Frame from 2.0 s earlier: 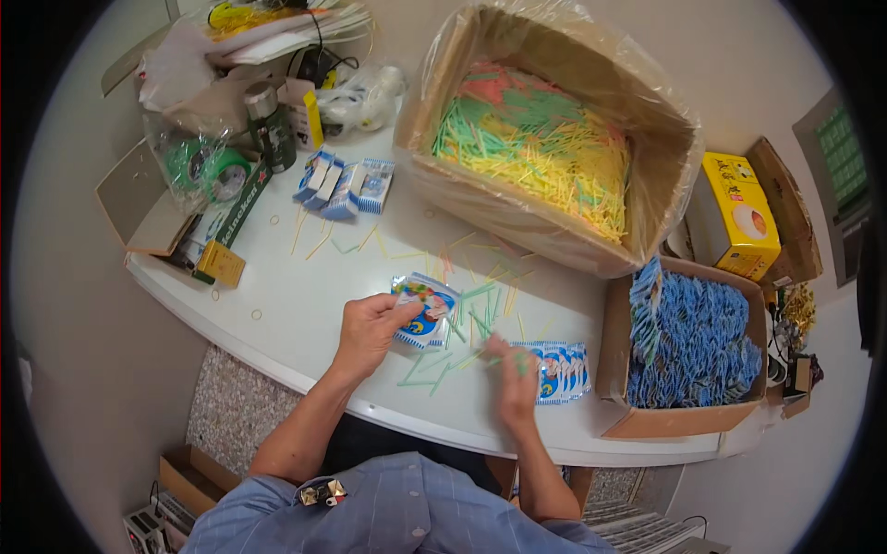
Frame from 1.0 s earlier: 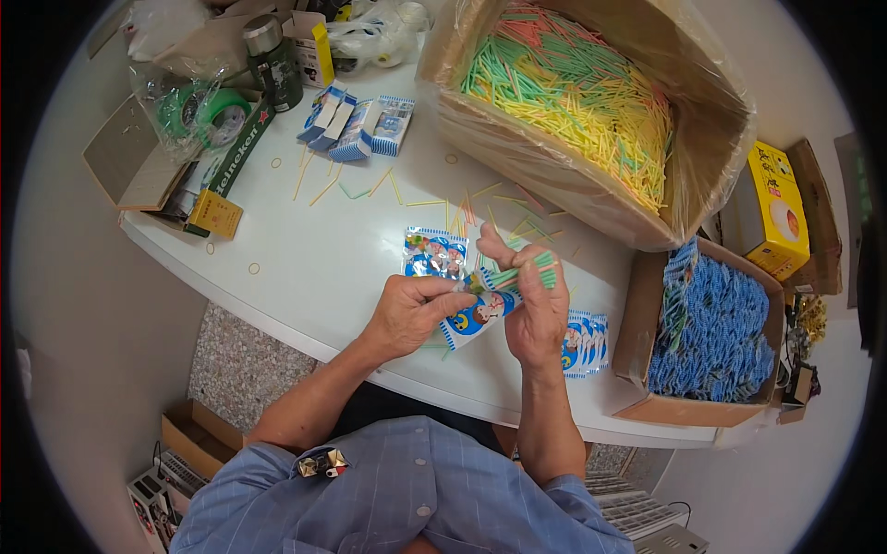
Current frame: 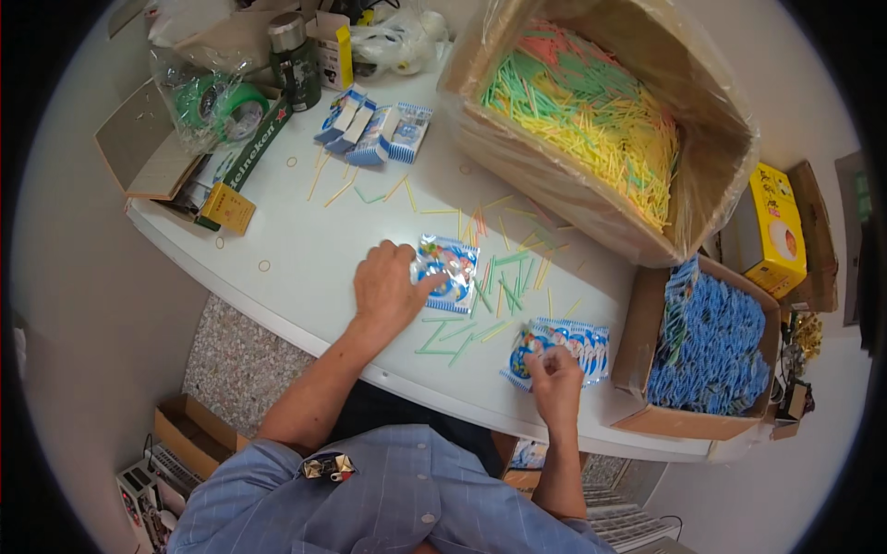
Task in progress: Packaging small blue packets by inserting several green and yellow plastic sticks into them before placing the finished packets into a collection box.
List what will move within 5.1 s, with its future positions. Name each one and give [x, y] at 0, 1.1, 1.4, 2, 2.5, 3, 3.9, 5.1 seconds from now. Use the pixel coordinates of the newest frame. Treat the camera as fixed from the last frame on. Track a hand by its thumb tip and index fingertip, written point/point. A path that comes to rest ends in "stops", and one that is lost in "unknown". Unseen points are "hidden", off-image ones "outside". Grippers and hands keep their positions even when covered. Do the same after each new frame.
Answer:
blue printed packet: [446, 271] [435, 252] [411, 240] [459, 229] [455, 254] [475, 311] [482, 312] [473, 314]
bunch of green sticks: hidden hidden [578, 42] [488, 289] [544, 293] [542, 267] [551, 265] [498, 283]
left hand: [434, 276]/[412, 267] [421, 266]/[418, 262] [402, 257]/[401, 260] [445, 225]/[451, 228] [451, 246]/[451, 254] [479, 298]/[478, 307] [477, 313]/[475, 317] [480, 306]/[485, 296]
right hand: [527, 358]/[537, 364] [529, 68]/[522, 62] [575, 43]/[570, 56] [477, 293]/[470, 283] [543, 279]/[530, 271] [555, 259]/[542, 242] [567, 256]/[550, 247] [509, 272]/[490, 254]

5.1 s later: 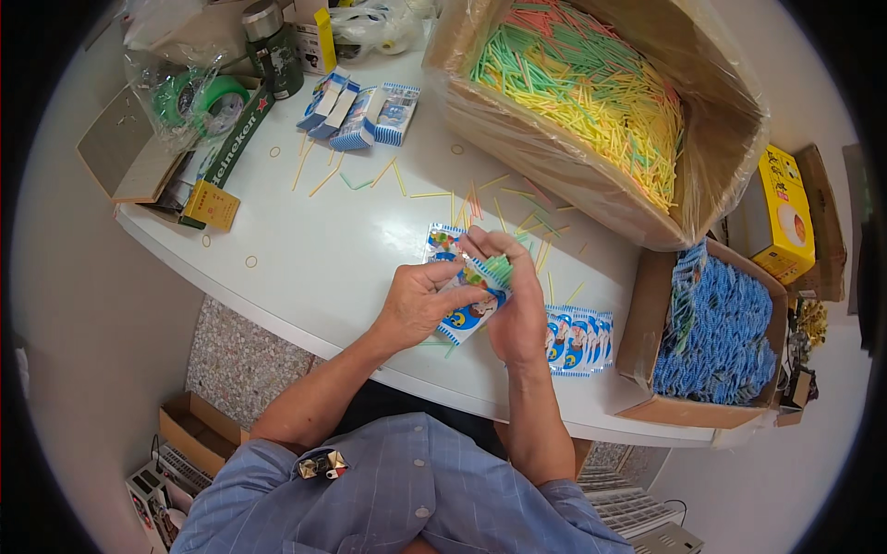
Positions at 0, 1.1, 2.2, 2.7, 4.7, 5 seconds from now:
blue printed packet: [470, 302] [528, 342] stops
blue printed packet: [445, 249] [445, 249] [430, 238] [428, 241] [393, 210] [412, 210]
bunch of green and yellow sticks: hidden hidden [573, 17] [448, 341] [533, 309] [551, 296]
left hand: [477, 294]/[483, 283] [442, 267]/[426, 257] [417, 243]/[401, 216] [489, 279]/[494, 288] [373, 195]/[385, 206] [402, 202]/[414, 210]
right hand: [507, 258]/[486, 238] [593, 263]/[608, 261] [572, 16]/[562, 26] [456, 308]/[430, 316] [531, 300]/[523, 295] [563, 285]/[549, 281]

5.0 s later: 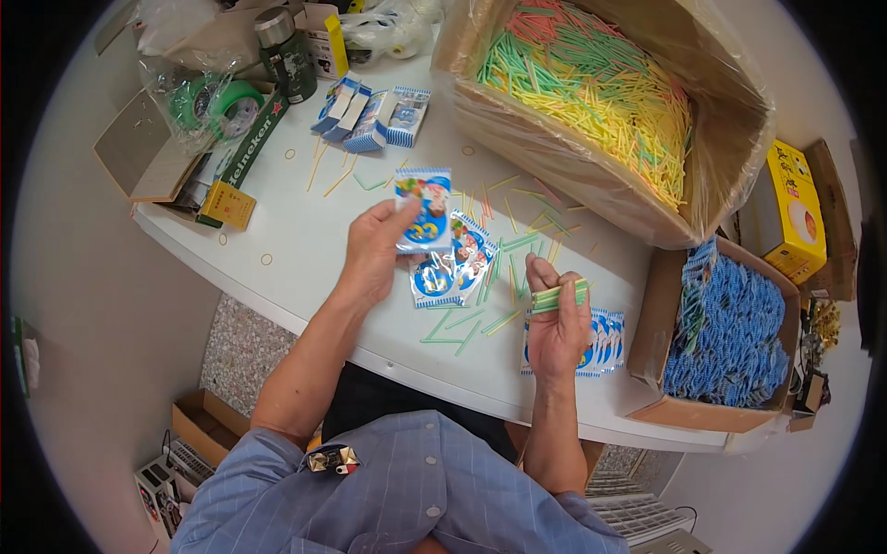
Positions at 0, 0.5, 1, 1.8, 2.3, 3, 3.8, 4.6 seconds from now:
blue printed packet: [423, 211] [488, 297] [492, 302] [479, 300] [519, 354] stops
bunch of green and yellow sticks: [560, 295] [584, 261] [555, 268] hidden hidden hidden hidden hidden
blue printed packet: [434, 276] [434, 276] [434, 276] [434, 276] [434, 276] [399, 234] [368, 188] [496, 312]
left hand: [414, 202]/[426, 211] [476, 294]/[475, 294] [482, 299]/[481, 297] [492, 306]/[491, 281] [426, 255]/[398, 239] [413, 248]/[410, 243] [377, 242]/[392, 250] [504, 272]/[511, 276]
right hand: [572, 284]/[558, 280] [598, 250]/[588, 238] [567, 258]/[552, 251] [509, 259]/[480, 249] [526, 342]/[526, 330] [585, 53]/[589, 44] [531, 25]/[532, 7] [474, 297]/[454, 304]

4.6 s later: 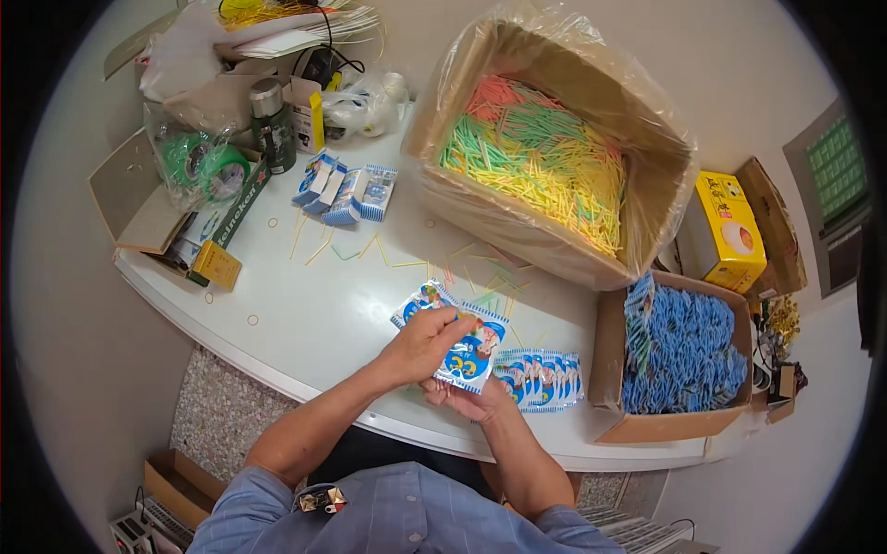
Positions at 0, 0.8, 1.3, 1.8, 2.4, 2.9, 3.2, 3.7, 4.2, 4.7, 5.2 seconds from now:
blue printed packet: [470, 349] [417, 331] [436, 353] [437, 353] [447, 361] [444, 364] [447, 364] [451, 376] [491, 387] hidden hidden
bunch of pink sticks: hidden [519, 338] [509, 309] [513, 307] [489, 321] [458, 334] [465, 342] hidden hidden hidden hidden
stack of blue packets: [549, 379] [549, 379] [549, 379] [549, 379] [549, 379] [549, 379] [549, 379] [549, 379] [532, 379] [521, 381] [523, 403]
left hand: [468, 327]/[474, 331] [414, 322]/[414, 322] [433, 345]/[434, 353] [429, 348]/[430, 355] [440, 362]/[443, 363] [444, 362]/[449, 348] [445, 365]/[448, 352] [429, 354]/[426, 341] [487, 403]/[467, 390] [506, 398]/[491, 384] [501, 420]/[503, 385]
right hand: [444, 351]/[426, 358] [527, 322]/[513, 324] [524, 292]/[509, 289] [530, 291]/[513, 287] [506, 306]/[486, 307] [466, 324]/[447, 329] [469, 327]/[439, 320] [454, 388]/[462, 385] [522, 376]/[539, 372] [533, 359]/[554, 374] [536, 403]/[555, 386]

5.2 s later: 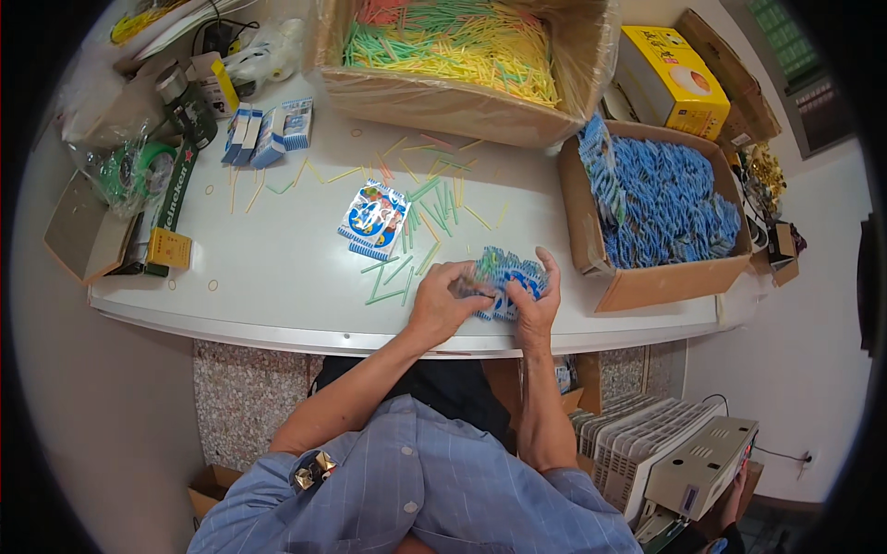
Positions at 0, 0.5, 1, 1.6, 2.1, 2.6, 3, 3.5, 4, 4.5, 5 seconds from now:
stack of blue packets: [506, 284] [515, 281] [527, 281] [510, 288] [665, 233] [620, 239] [610, 236] [612, 245] [616, 227] stops
left hand: [487, 308]/[479, 271] [495, 298]/[497, 247] [500, 306]/[515, 252] [483, 298]/[503, 266] [639, 219]/[667, 216] [586, 221]/[632, 218] [563, 226]/[631, 202] [586, 263]/[620, 223] [646, 214]/[646, 172] [534, 173]/[509, 115] [369, 224]/[342, 220]
right hand: [517, 278]/[534, 257] [506, 308]/[522, 272] [519, 309]/[528, 276] [500, 306]/[511, 267] [653, 241]/[677, 227] [602, 252]/[644, 230] [586, 265]/[628, 234] [590, 282]/[634, 238] [668, 203]/[652, 183] [659, 205]/[650, 190] [469, 255]/[469, 248]

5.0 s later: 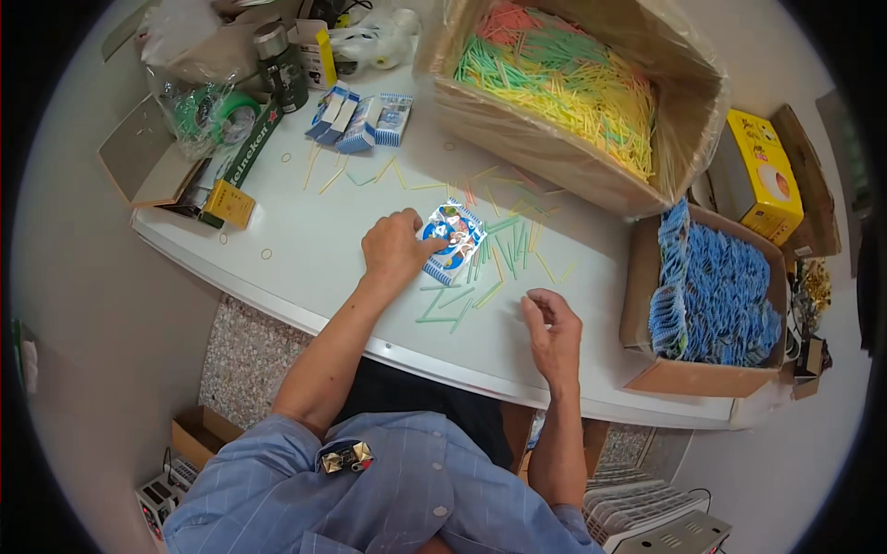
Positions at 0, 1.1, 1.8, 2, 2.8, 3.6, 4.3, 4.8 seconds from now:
bunch of pink sticks: hidden hidden [558, 52] [531, 128] [498, 278] [563, 279] stops
blue printed packet: [452, 238] [452, 238] [452, 238] [452, 238] [452, 238] [466, 252] [440, 208] [433, 202]
left hand: [439, 243]/[414, 230] [445, 252]/[426, 250] [431, 196]/[412, 174] [509, 157]/[466, 114] [518, 234]/[524, 244] [453, 249]/[438, 244] [423, 214]/[422, 209] [430, 195]/[434, 195]
right hand: [528, 303]/[529, 295] [494, 34]/[503, 20] [566, 61]/[568, 84] [540, 130]/[536, 160] [494, 249]/[482, 267] [554, 276]/[550, 269] stops

